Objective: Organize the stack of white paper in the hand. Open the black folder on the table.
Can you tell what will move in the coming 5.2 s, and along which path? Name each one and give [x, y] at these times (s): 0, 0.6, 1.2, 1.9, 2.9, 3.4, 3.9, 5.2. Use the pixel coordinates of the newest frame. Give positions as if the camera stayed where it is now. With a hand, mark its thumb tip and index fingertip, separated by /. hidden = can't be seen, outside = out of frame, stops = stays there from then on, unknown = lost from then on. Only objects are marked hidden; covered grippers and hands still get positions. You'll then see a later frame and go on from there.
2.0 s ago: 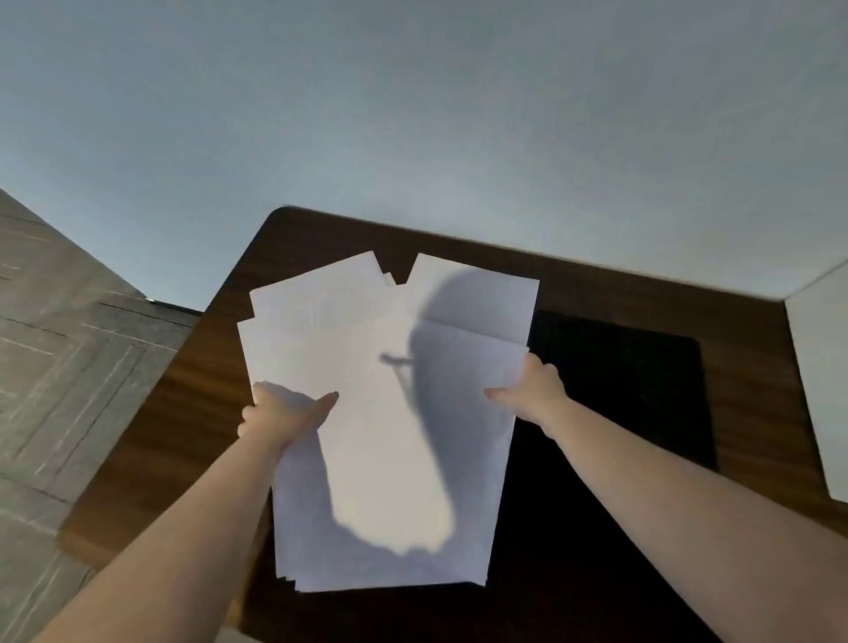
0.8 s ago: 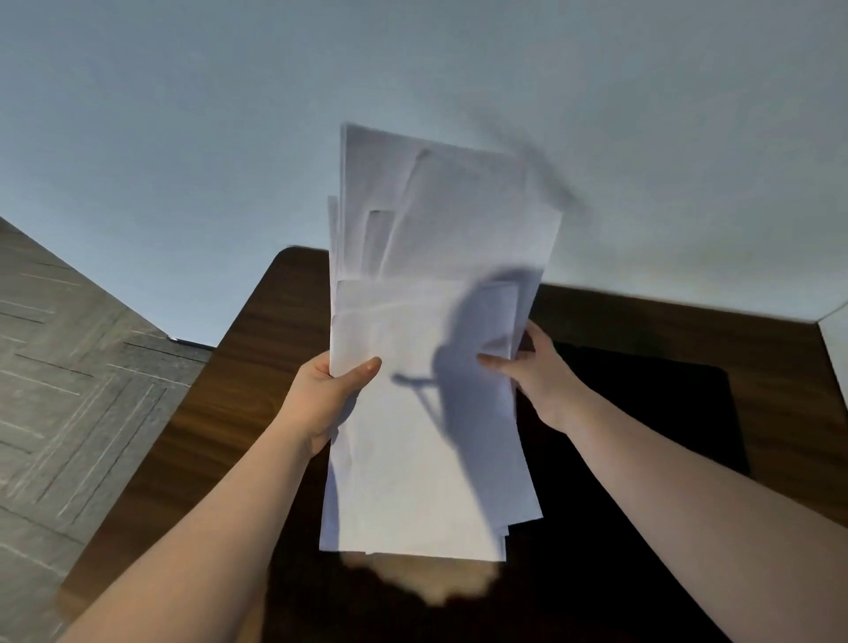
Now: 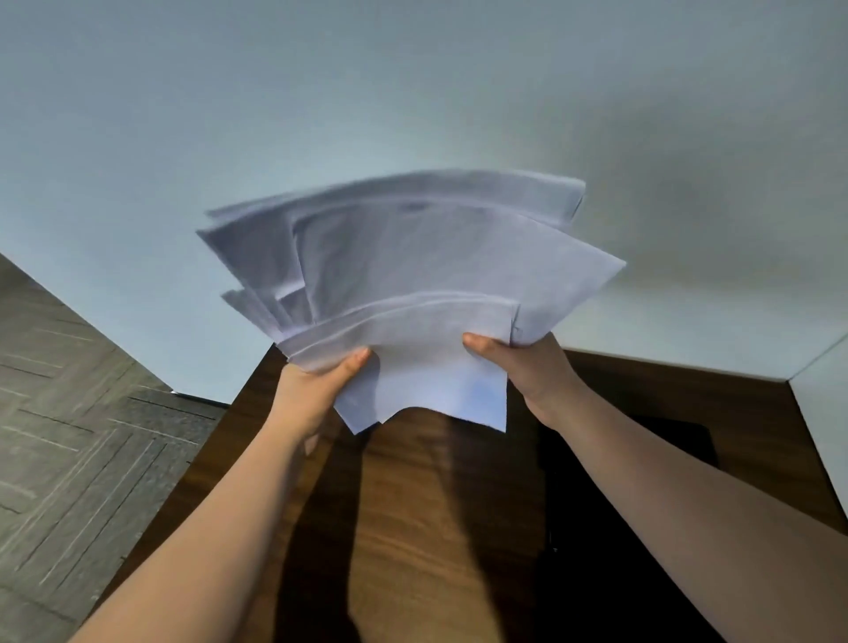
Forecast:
stack of white paper: [417, 308] [421, 352] [418, 360] [416, 367] [420, 351] [429, 388] [477, 404] [706, 526]
black folder with clip: [623, 544] [623, 544] [623, 544] [623, 544] [623, 544] [623, 544] [623, 544] [664, 498]
left hand: [368, 357]/[363, 341] [359, 325]/[355, 325] [324, 276]/[310, 265] [314, 291]/[339, 318] [371, 330]/[364, 319] [389, 373]/[386, 359] [436, 333]/[433, 333] [534, 440]/[511, 438]
right hand: [463, 343]/[466, 313] [465, 338]/[476, 318] [461, 348]/[470, 326] [454, 332]/[477, 282] [480, 275]/[479, 278] [469, 365]/[467, 354] [521, 342]/[516, 327] [757, 494]/[756, 489]

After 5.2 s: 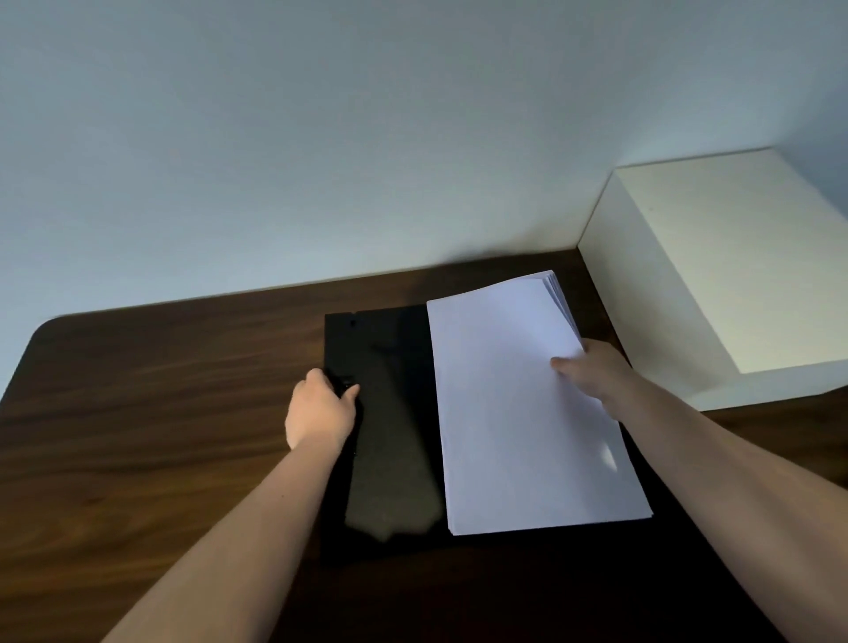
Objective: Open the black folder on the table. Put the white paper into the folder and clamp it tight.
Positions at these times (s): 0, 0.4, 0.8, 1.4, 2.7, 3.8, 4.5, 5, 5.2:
stack of white paper: [523, 404] [537, 407] [531, 397] [538, 386] [421, 392] [419, 386] [409, 365] [400, 381] [395, 379]
black folder with clip: [404, 424] [372, 422] [368, 409] [368, 409] [221, 421] [210, 379] stops
left hand: [354, 384]/[331, 390] [300, 399]/[302, 386] [419, 380]/[388, 355] [450, 392]/[410, 336] [123, 377]/[97, 390] [344, 365]/[329, 379] [326, 364]/[320, 389] stops
right hand: [554, 361]/[557, 355] [567, 358]/[569, 353] [562, 351]/[565, 345] [571, 346]/[572, 345] [457, 343]/[470, 334] [457, 343]/[464, 336] [450, 330]/[452, 325] [438, 340]/[445, 333] [434, 340]/[440, 333]

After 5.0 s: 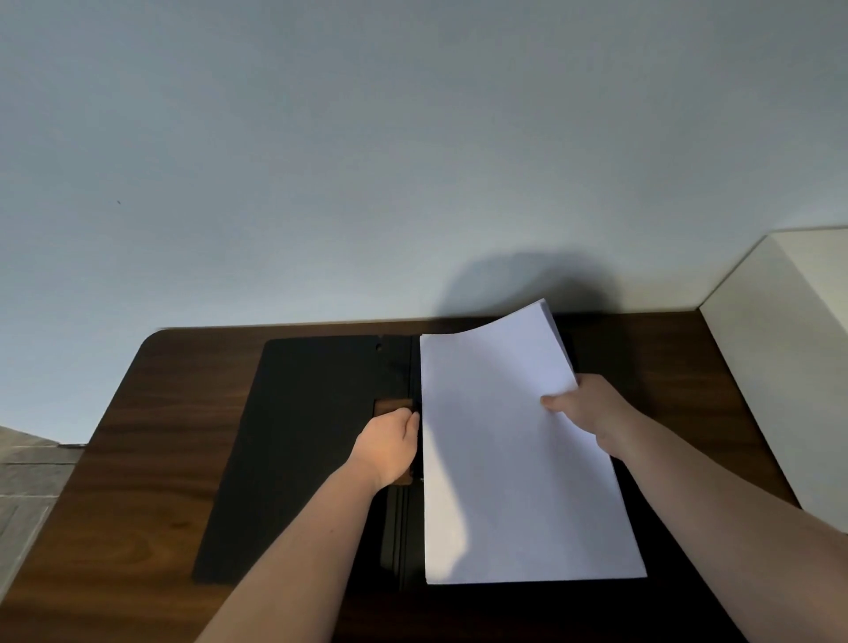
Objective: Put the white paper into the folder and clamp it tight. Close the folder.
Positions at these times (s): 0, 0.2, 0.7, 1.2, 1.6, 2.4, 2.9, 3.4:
black folder with clip: [400, 497] [400, 497] [400, 497] [400, 497] [400, 497] [367, 482] [580, 491] [547, 456]
left hand: [415, 411]/[416, 441] [417, 410]/[414, 441] [431, 413]/[418, 445] [385, 399]/[376, 416] [300, 434]/[221, 438] [332, 354]/[323, 372] [584, 331]/[553, 380] [454, 418]/[445, 427]
right hand: [543, 402]/[546, 392] [538, 401]/[540, 392] [538, 405]/[545, 394] [573, 396]/[598, 367] [583, 408]/[565, 388] [601, 374]/[597, 365] [640, 373]/[631, 369] [583, 439]/[584, 405]

